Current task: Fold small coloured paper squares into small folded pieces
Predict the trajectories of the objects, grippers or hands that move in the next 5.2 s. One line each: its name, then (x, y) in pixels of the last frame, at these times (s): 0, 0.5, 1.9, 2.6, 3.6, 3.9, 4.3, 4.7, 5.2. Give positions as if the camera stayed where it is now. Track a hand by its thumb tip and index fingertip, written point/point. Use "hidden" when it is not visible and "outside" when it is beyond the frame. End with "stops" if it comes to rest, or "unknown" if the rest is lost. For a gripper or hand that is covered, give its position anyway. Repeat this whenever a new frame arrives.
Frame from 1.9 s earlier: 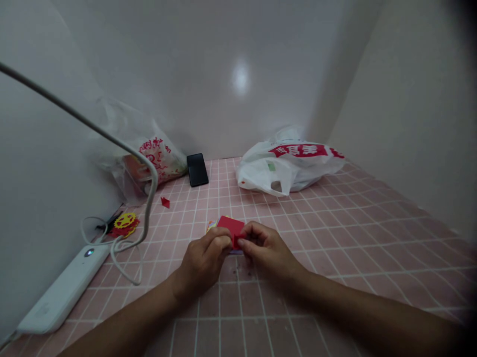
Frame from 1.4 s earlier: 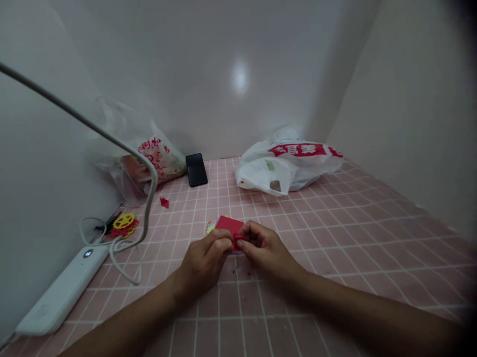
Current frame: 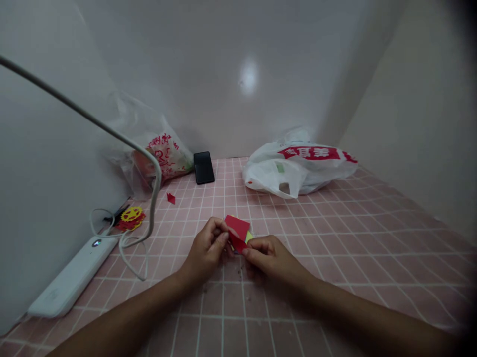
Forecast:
red folded paper piece: (237, 242) (236, 250) (242, 261) (241, 261) stops
left hand: (230, 232)/(229, 234) (235, 235)/(230, 235) (245, 253)/(238, 245) (242, 251)/(235, 248) (240, 248)/(237, 251) (240, 248)/(237, 251) (241, 250)/(238, 252) (241, 249)/(237, 253) (237, 247)/(236, 252)
right hand: (239, 252)/(249, 269) (239, 240)/(244, 252) (236, 251)/(243, 250) (238, 251)/(245, 255) (239, 251)/(244, 256) (238, 250)/(245, 256) (238, 248)/(243, 257) (240, 251)/(245, 259) (235, 253)/(243, 256)

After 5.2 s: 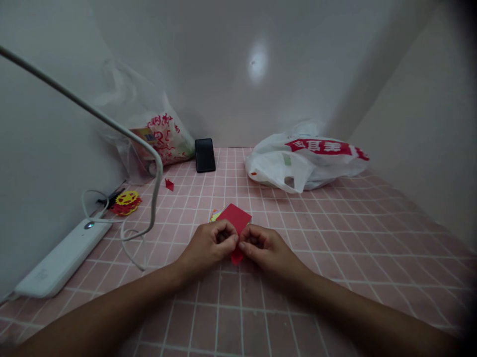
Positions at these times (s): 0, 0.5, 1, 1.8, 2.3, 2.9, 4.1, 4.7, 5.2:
red folded paper piece: (237, 254) (238, 253) (240, 254) (239, 245) (235, 237) (239, 232) (241, 233) (241, 240) (238, 243)
left hand: (237, 238)/(235, 243) (239, 236)/(241, 235) (237, 238)/(237, 241) (232, 235)/(235, 239) (226, 227)/(229, 230) (229, 231)/(231, 230) (237, 243)/(236, 240) (239, 236)/(237, 243) (241, 233)/(237, 234)
right hand: (235, 244)/(243, 247) (237, 244)/(245, 248) (237, 245)/(242, 245) (236, 243)/(241, 242) (236, 237)/(243, 242) (238, 237)/(240, 231) (242, 238)/(243, 228) (242, 238)/(244, 232) (238, 237)/(239, 236)

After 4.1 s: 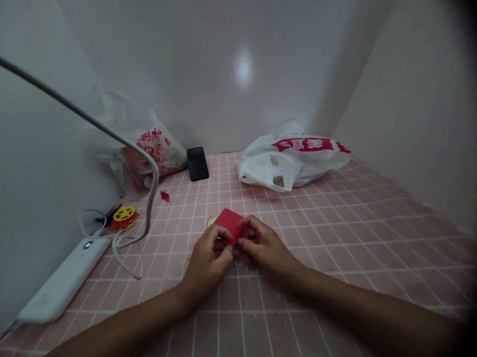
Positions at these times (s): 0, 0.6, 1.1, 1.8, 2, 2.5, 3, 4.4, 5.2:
red folded paper piece: (236, 237) (236, 244) (234, 247) (233, 248) (233, 248) (235, 248) (235, 249) (235, 252) (235, 254)
left hand: (232, 247)/(230, 244) (234, 240)/(233, 247) (235, 236)/(232, 237) (233, 233)/(231, 242) (234, 235)/(230, 241) (236, 237)/(232, 240) (236, 235)/(233, 242) (236, 240)/(233, 245) (237, 245)/(233, 249)
right hand: (237, 242)/(237, 232) (237, 241)/(238, 236) (233, 241)/(234, 239) (233, 235)/(235, 242) (232, 238)/(236, 243) (234, 240)/(237, 244) (235, 241)/(239, 245) stops

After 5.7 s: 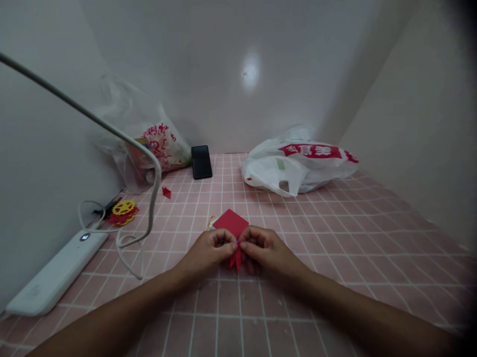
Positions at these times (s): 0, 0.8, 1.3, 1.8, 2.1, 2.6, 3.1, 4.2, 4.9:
red folded paper piece: (236, 256) (235, 255) (235, 258) (239, 245) (239, 242) (236, 234) (235, 234) (236, 240) (237, 238)
left hand: (239, 246)/(235, 249) (238, 242)/(234, 246) (237, 238)/(234, 251) (237, 237)/(236, 236) (235, 251)/(237, 240) (236, 241)/(237, 233) (235, 236)/(231, 219) (242, 247)/(236, 237) (239, 244)/(232, 238)
right hand: (237, 246)/(241, 248) (236, 248)/(241, 252) (235, 250)/(242, 256) (243, 237)/(247, 243) (242, 234)/(249, 241) (242, 240)/(238, 234) (243, 236)/(243, 235) (242, 241)/(240, 248) (241, 242)/(240, 243)

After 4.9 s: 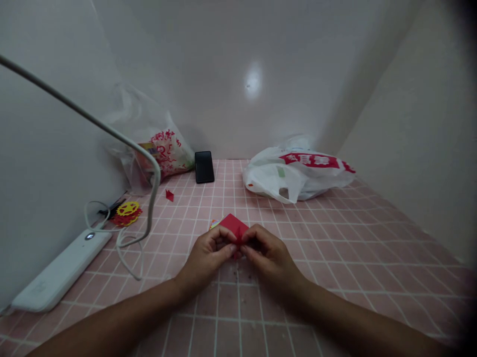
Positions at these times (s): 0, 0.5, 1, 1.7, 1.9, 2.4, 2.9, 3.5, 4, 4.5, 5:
red folded paper piece: (238, 242) (237, 243) (236, 245) (243, 250) (245, 253) (244, 251) (235, 235) (236, 240) (239, 239) (237, 237) (241, 252)
left hand: (240, 248)/(233, 242) (238, 244)/(231, 240) (238, 241)/(231, 235) (241, 245)/(242, 241) (243, 252)/(244, 248) (243, 249)/(240, 249) (231, 229)/(234, 231) (234, 237)/(227, 243) (234, 238)/(236, 237) (239, 247)/(236, 240) (235, 255)/(241, 253)
right hand: (242, 246)/(241, 247) (247, 246)/(240, 250) (246, 249)/(235, 252) (243, 233)/(251, 252) (241, 237)/(249, 253) (242, 233)/(248, 253) (244, 235)/(247, 234) (241, 244)/(240, 241) (241, 242)/(244, 245) (242, 246)/(240, 247) (241, 240)/(245, 253)

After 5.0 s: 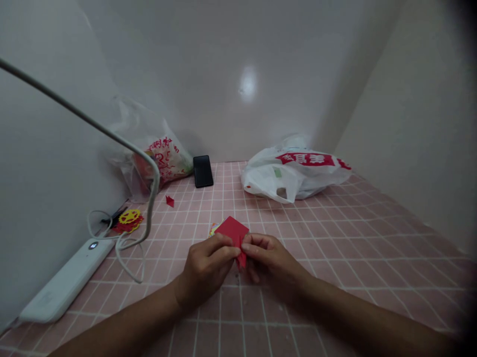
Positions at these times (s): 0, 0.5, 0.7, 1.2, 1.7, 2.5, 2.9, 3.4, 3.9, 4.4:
red folded paper piece: (241, 254) (239, 252) (239, 251) (237, 249) (238, 252) (236, 258) (235, 261) (238, 265) (239, 251) (237, 245)
left hand: (235, 257)/(240, 255) (239, 246)/(233, 243) (240, 245)/(232, 250) (236, 244)/(235, 239) (238, 244)/(231, 248) (239, 243)/(233, 253) (241, 247)/(233, 253) (245, 256)/(237, 263) (240, 257)/(234, 261) (234, 237)/(228, 248)

